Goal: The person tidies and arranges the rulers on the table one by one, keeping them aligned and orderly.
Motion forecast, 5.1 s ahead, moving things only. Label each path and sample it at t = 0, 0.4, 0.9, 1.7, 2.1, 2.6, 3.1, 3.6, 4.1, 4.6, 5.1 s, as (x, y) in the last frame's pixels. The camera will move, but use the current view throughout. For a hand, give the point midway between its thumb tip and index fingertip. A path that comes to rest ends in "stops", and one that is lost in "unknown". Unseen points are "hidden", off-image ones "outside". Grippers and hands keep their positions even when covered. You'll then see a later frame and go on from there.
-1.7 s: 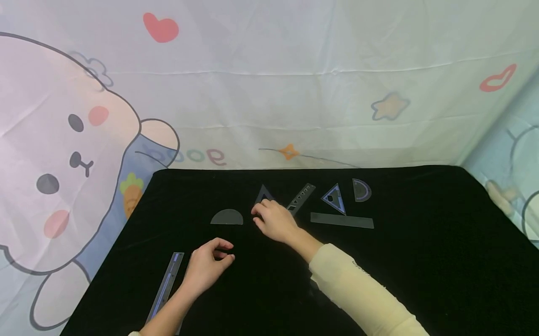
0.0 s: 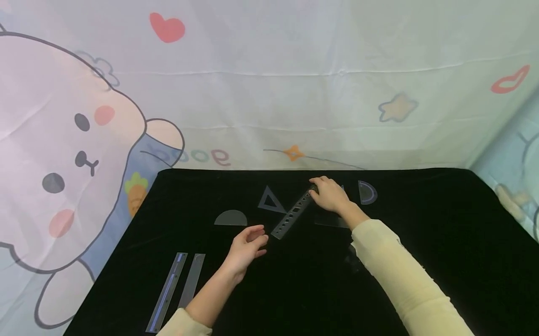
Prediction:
clear stencil ruler with shape cutouts: (296, 212) (296, 211) (295, 211) (296, 213) (294, 212) (293, 212) (292, 213) (290, 215) (286, 223) (280, 232) (274, 239)
left hand: (263, 226) (267, 228) (266, 226) (266, 226) (263, 226) (261, 228) (261, 231) (266, 232) (272, 238) (270, 240) (266, 248)
right hand: (305, 185) (310, 184) (307, 187) (307, 187) (305, 186) (306, 182) (305, 182) (300, 183) (294, 188) (287, 193) (278, 197)

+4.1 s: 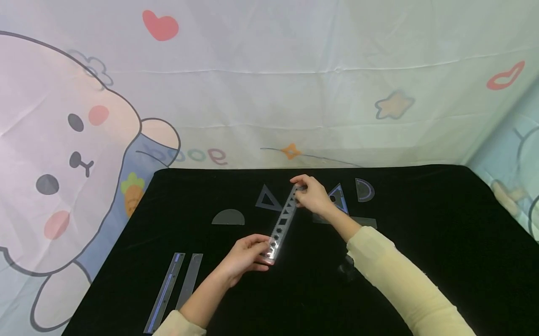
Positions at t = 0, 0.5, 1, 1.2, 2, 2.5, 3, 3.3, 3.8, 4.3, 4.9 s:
clear stencil ruler with shape cutouts: (283, 222) (277, 231) (271, 238) (267, 240) (250, 253) (239, 263) (229, 272) (224, 276) (217, 281) (213, 281) (210, 284)
left hand: (269, 237) (268, 239) (264, 247) (261, 249) (244, 261) (234, 270) (225, 280) (220, 283) (214, 289) (208, 290) (206, 293)
right hand: (291, 187) (284, 191) (276, 196) (273, 197) (261, 209) (249, 217) (240, 226) (235, 228) (230, 232) (224, 232) (222, 235)

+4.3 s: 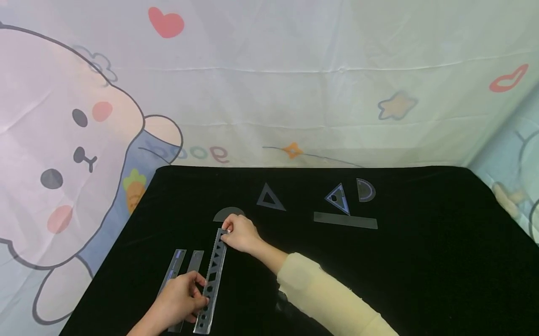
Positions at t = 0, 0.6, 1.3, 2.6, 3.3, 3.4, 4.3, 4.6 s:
left hand: (209, 287) (206, 289) (206, 289) (207, 288) (202, 277) (202, 272) (220, 240) (227, 233)
right hand: (225, 229) (223, 232) (223, 233) (223, 234) (225, 230) (226, 229) (234, 223) (244, 222)

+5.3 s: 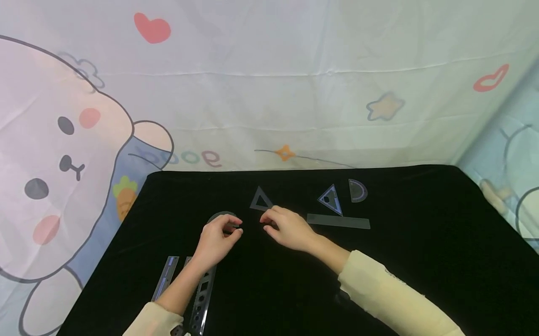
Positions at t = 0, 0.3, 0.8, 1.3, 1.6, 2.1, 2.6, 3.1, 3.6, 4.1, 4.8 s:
left hand: (242, 223) (253, 218) (274, 215) (286, 212) (290, 206) (298, 202) (304, 204) (305, 205) stops
right hand: (261, 222) (274, 220) (295, 218) (316, 206) (329, 204) (350, 204) (361, 208) (360, 212) (357, 213) (357, 211) (357, 206)

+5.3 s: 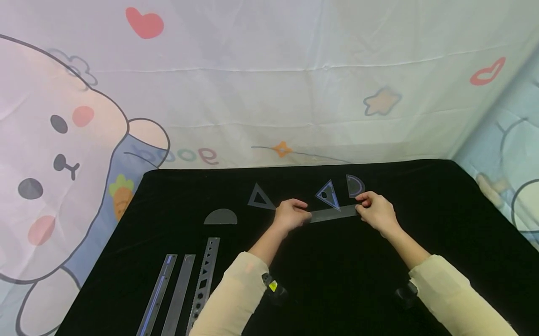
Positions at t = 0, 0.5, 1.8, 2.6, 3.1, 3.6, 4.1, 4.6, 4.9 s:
plain clear straight ruler: (333, 214) (329, 214) (321, 216) (309, 215) (298, 222) (287, 229) (275, 239) (263, 249) (255, 255)
left hand: (305, 207) (304, 212) (306, 225) (300, 225) (292, 232) (281, 239) (269, 243) (258, 250) (253, 256)
right hand: (351, 201) (346, 196) (331, 188) (316, 190) (304, 194) (290, 201) (279, 207) (266, 216) (260, 222)

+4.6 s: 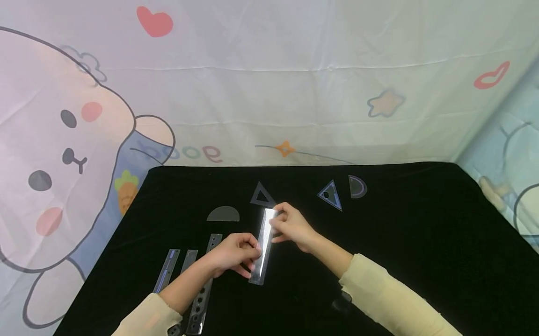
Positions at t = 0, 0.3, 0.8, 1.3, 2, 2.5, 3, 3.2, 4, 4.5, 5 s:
plain clear straight ruler: (264, 245) (257, 252) (247, 263) (239, 273) (232, 283) (229, 286) (228, 289) stops
left hand: (260, 246) (254, 253) (243, 265) (236, 273) (232, 282) (227, 285) stops
right hand: (269, 214) (262, 220) (251, 230) (244, 238) (240, 247) (238, 251) stops

